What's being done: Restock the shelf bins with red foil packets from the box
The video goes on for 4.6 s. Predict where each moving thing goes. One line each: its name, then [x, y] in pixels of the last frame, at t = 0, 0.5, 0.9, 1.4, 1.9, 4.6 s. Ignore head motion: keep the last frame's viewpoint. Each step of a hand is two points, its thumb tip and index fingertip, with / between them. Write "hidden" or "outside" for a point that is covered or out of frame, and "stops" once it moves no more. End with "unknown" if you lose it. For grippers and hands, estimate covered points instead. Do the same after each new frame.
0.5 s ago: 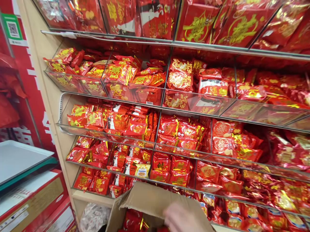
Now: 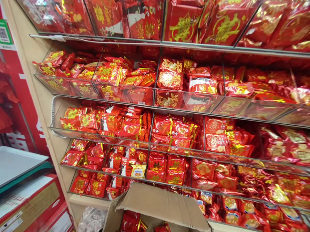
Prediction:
red foil packet: hidden outside [168, 201] [169, 209] [171, 194] [183, 130]

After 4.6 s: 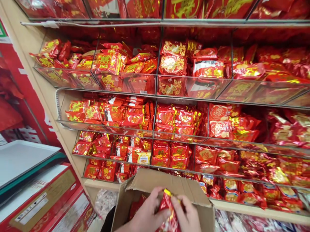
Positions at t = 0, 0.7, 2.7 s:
red foil packet: [168, 211] [177, 189] [155, 209]
left hand: [172, 210]/[169, 191] [169, 177]/[167, 169] [156, 200]/[158, 189]
right hand: [174, 197]/[173, 204] [187, 178]/[185, 184] unknown

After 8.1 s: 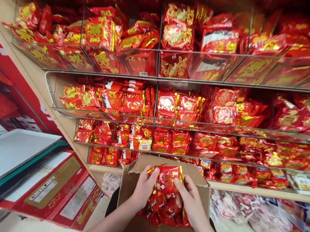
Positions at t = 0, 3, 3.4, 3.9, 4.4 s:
red foil packet: [170, 180] [186, 103] stops
red foil packet: [156, 175] [148, 178] [166, 161] [168, 155] [166, 168]
left hand: [158, 169]/[158, 172] [141, 170]/[145, 169] [159, 154]/[164, 150] [157, 150]/[166, 148] [161, 165]/[158, 157]
right hand: [176, 178]/[176, 183] [179, 126]/[177, 118] [177, 163]/[176, 170] [182, 157]/[180, 160] [173, 172]/[176, 159]

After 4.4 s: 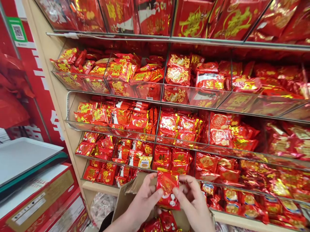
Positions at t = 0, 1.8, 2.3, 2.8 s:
red foil packet: [168, 189] hidden [168, 121] [168, 121]
right hand: [175, 192]/[177, 179] [170, 106]/[169, 105] unknown

